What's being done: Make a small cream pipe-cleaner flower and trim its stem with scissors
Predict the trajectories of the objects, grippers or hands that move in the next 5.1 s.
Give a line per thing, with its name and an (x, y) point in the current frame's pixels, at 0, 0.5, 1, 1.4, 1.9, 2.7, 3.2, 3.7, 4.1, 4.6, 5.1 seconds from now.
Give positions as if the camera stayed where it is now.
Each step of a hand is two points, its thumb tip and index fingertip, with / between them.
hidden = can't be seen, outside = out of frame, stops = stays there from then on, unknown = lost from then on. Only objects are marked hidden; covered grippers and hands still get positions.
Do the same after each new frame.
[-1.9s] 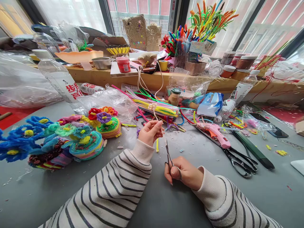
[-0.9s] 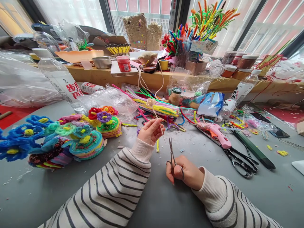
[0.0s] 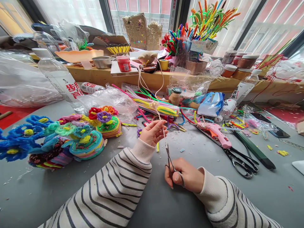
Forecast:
small silver scissors: (170, 161) (170, 161) (169, 162) (167, 160) (171, 158) (172, 157) (172, 156) (172, 157) (172, 156) (173, 154) (172, 157)
cream pipe-cleaner flower with stem: (160, 118) (160, 119) (160, 118) (159, 119) (168, 118) (166, 118) (166, 118) (164, 118) (164, 119) (163, 118) (166, 118)
left hand: (165, 121)/(164, 122) (166, 122)/(164, 123) (166, 122)/(163, 123) (165, 121)/(163, 122) (172, 129)/(170, 127) (171, 129)/(169, 127) (172, 129)/(170, 127) (171, 127)/(168, 127) (170, 127)/(169, 126) (170, 126)/(167, 126) (173, 128)/(169, 129)
right hand: (174, 176)/(172, 188) (172, 175)/(172, 188) (169, 175)/(173, 188) (163, 175)/(171, 187) (168, 166)/(174, 181) (175, 166)/(175, 185) (177, 167)/(175, 186) (170, 165)/(178, 183) (171, 164)/(177, 182) (175, 165)/(175, 181) (174, 169)/(174, 182)

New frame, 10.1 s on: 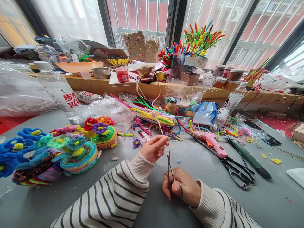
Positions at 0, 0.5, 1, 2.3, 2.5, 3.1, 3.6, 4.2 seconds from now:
left hand: (168, 140)/(167, 140) (168, 139)/(166, 140) (171, 141)/(168, 143) (170, 140)/(167, 143) (169, 140)/(167, 143) (172, 143)/(164, 147) (170, 141)/(162, 146) (163, 136)/(164, 138)
right hand: (174, 185)/(172, 201) (170, 181)/(173, 198) (174, 190)/(170, 203) (168, 184)/(173, 199) (167, 185)/(172, 200) (172, 188)/(171, 201) (167, 185)/(172, 199) (167, 188)/(171, 200)

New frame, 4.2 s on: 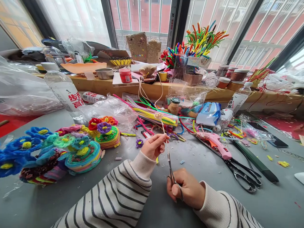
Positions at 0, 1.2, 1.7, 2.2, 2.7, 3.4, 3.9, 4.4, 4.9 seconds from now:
left hand: (167, 136)/(168, 138) (169, 137)/(169, 141) (170, 138)/(170, 141) stops
right hand: (172, 188)/(175, 201) (178, 185)/(176, 202) (178, 194)/(177, 202) (169, 186)/(176, 199) (179, 192)/(175, 204) (167, 185)/(177, 199) (167, 183)/(178, 200) (174, 184)/(179, 201) (172, 187)/(177, 201)

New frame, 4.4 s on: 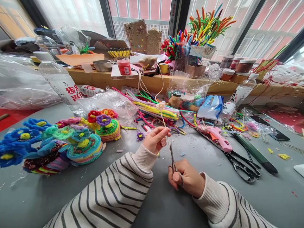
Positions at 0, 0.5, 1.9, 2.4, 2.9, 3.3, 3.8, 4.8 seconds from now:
right hand: (174, 175)/(178, 190) (172, 177)/(176, 190) (168, 173)/(178, 190) (168, 171)/(180, 191) (175, 179)/(173, 192) (175, 185)/(176, 197) (174, 174)/(176, 192) (170, 175)/(174, 193)

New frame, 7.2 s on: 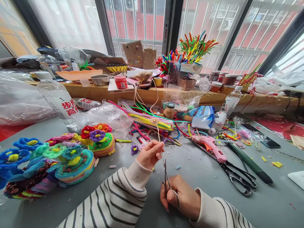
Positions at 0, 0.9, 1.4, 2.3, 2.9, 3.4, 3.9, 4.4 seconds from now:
small silver scissors: (166, 177) (166, 176) (168, 177) (195, 153) (198, 152) (188, 154) (177, 164) (177, 161)
cream pipe-cleaner flower with stem: (159, 136) (160, 137) (157, 135) (173, 149) (179, 155) (173, 146) (180, 149) (177, 146)
left hand: (165, 144)/(159, 150) (166, 146)/(161, 150) (162, 143)/(159, 145) (176, 157)/(175, 160) (182, 169)/(177, 170) (175, 158)/(170, 160) (177, 163)/(172, 164) (177, 163)/(171, 165)
right hand: (169, 194)/(169, 212) (165, 195)/(171, 212) (162, 189)/(175, 210) (180, 153)/(172, 152) (180, 151)/(176, 154) (184, 156)/(168, 166) (179, 176)/(164, 189) (177, 174)/(169, 193)

